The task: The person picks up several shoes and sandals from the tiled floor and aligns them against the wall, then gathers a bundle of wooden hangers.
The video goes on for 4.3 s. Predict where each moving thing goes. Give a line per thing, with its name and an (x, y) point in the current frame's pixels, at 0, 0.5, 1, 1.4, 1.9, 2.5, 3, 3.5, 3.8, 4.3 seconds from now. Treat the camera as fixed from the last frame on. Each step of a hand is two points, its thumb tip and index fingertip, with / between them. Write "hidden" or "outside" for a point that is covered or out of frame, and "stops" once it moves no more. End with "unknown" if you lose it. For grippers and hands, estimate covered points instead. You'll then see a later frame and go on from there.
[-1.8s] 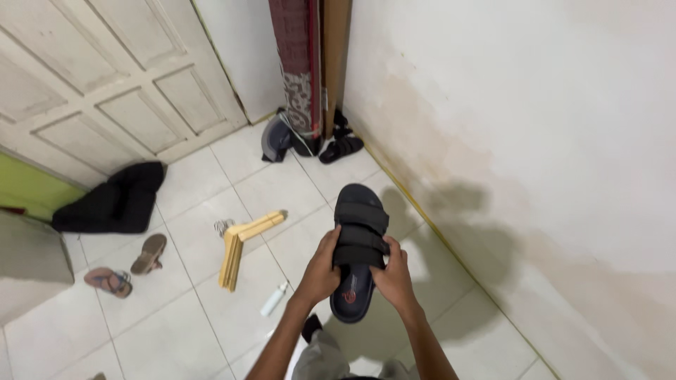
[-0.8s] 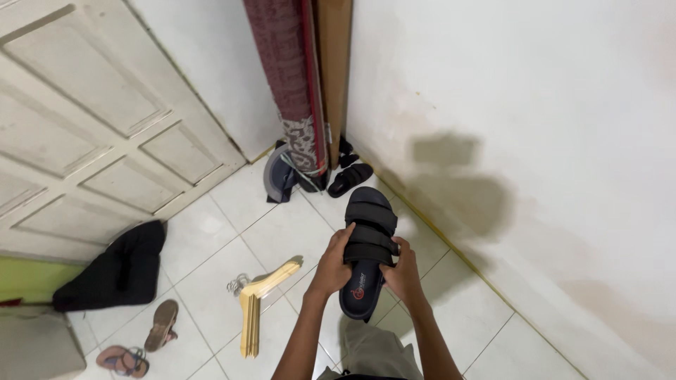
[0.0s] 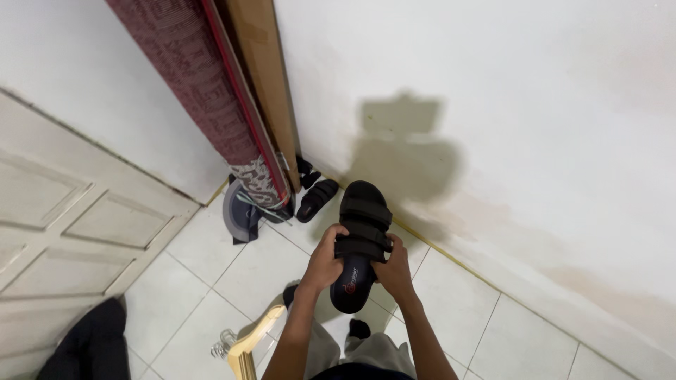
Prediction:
black strapped slide sandal: (359, 245) (331, 210) (337, 193) (339, 191) (328, 182) (320, 178) (348, 195) (341, 212) (335, 213) (338, 219)
left hand: (341, 259)/(345, 231) (309, 217)/(318, 196) (317, 201)/(331, 163) (315, 196)/(338, 163) (305, 187)/(327, 155) (299, 183)/(323, 156) (329, 197)/(353, 179) (328, 213)/(344, 205) (322, 213)/(335, 205) (307, 210)/(308, 192)
right hand: (371, 258)/(389, 235) (342, 224)/(363, 204) (348, 213)/(371, 190) (349, 212)/(373, 192) (340, 203)/(360, 186) (325, 199)/(352, 184) (359, 217)/(376, 201) (353, 227)/(365, 216) (344, 226)/(355, 217) (344, 230)/(350, 225)

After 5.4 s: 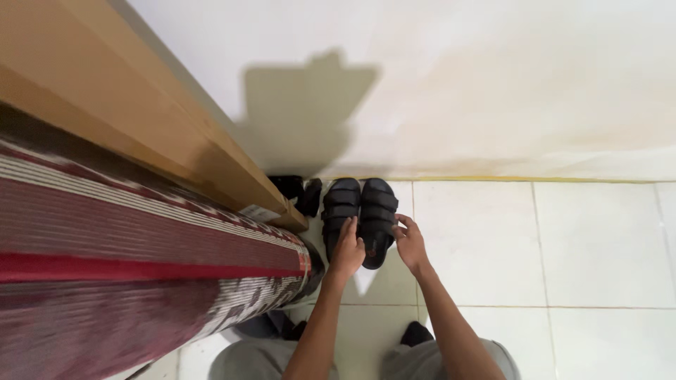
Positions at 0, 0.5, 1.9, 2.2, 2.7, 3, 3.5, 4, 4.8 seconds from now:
left hand: (359, 238)/(354, 215) (455, 281)/(455, 238) outside outside outside outside outside outside unknown
right hand: (395, 227)/(396, 217) (532, 284)/(519, 269) outside outside outside outside outside outside unknown

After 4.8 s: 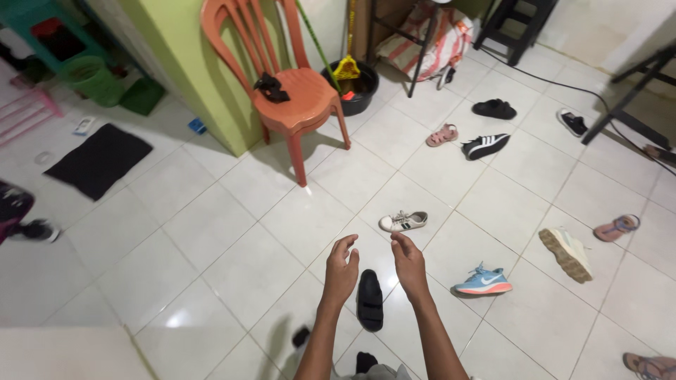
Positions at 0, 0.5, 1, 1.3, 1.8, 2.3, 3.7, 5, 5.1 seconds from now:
left hand: (355, 250)/(357, 236) (340, 188)/(346, 179) (335, 158)/(344, 153) (346, 144)/(354, 140) (392, 110)/(399, 106) (423, 94)/(428, 93) (479, 38)/(484, 41) outside outside
right hand: (394, 242)/(392, 234) (396, 201)/(397, 198) (403, 189)/(406, 187) (413, 178)/(417, 176) (454, 150)/(455, 150) (464, 129)/(464, 129) (515, 67)/(517, 72) (608, 18)/(606, 24) (610, 15)/(608, 20)

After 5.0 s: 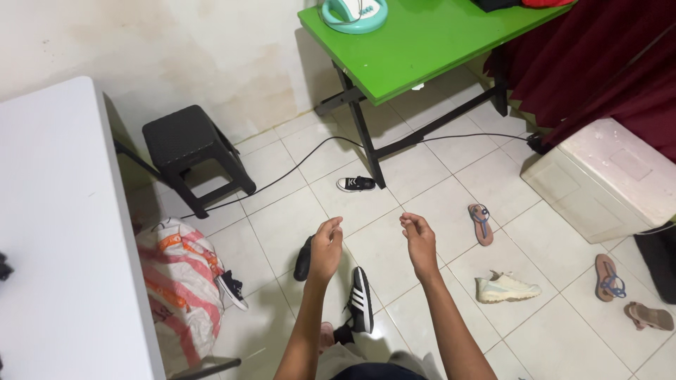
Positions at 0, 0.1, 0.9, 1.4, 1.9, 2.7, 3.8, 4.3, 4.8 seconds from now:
black sneaker with white toe cap: (356, 184) (356, 184) (356, 184) (356, 184) (356, 184) (356, 184) (359, 196) (347, 199) (346, 195)
left hand: (337, 228)/(340, 219) (332, 217)/(335, 209) (348, 160)/(349, 155) (360, 140)/(360, 136) (341, 147)/(341, 144) (344, 179)/(343, 176) (344, 203)/(342, 201) (346, 210)/(340, 203) (344, 203)/(339, 197)
right hand: (408, 220)/(403, 216) (401, 212)/(397, 208) (416, 156)/(411, 156) (416, 140)/(412, 141) (397, 150)/(394, 154) (370, 191)/(373, 193) (359, 209)/(366, 206) (353, 212)/(361, 204) (353, 207)/(354, 205)

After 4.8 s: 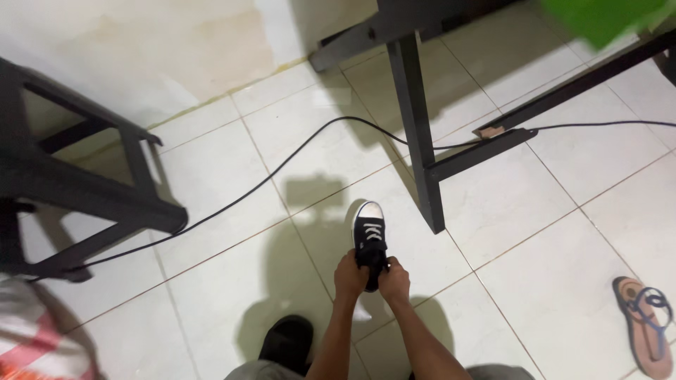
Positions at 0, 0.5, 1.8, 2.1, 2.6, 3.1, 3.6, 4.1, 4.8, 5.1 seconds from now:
black sneaker with white toe cap: (370, 243) (370, 271) hidden hidden hidden hidden hidden hidden hidden hidden
left hand: (364, 265)/(356, 249) (388, 319)/(310, 250) unknown
right hand: (383, 270)/(385, 261) (416, 318)/(411, 312) unknown

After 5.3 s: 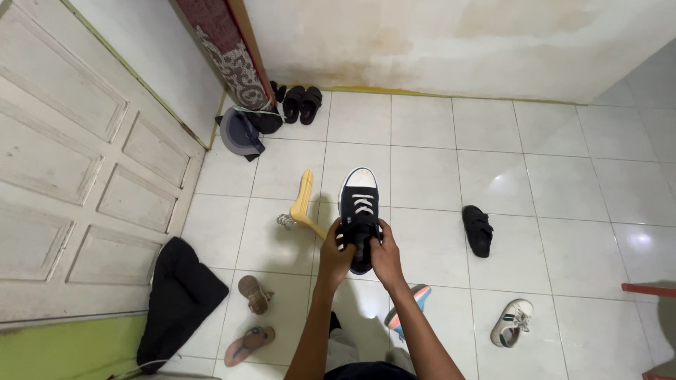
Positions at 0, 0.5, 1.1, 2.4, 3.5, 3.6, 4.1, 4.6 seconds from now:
black sneaker with white toe cap: (359, 218) (335, 183) (336, 120) (303, 42) outside outside outside (318, 10)
left hand: (350, 245)/(340, 218) (327, 205)/(318, 185) (330, 134)/(321, 121) (294, 57)/(289, 37) outside outside outside outside
right hand: (376, 239)/(380, 219) (347, 199)/(352, 184) (348, 133)/(353, 122) (312, 54)/(319, 48) outside outside (327, 3)/outside (322, 21)/(327, 19)

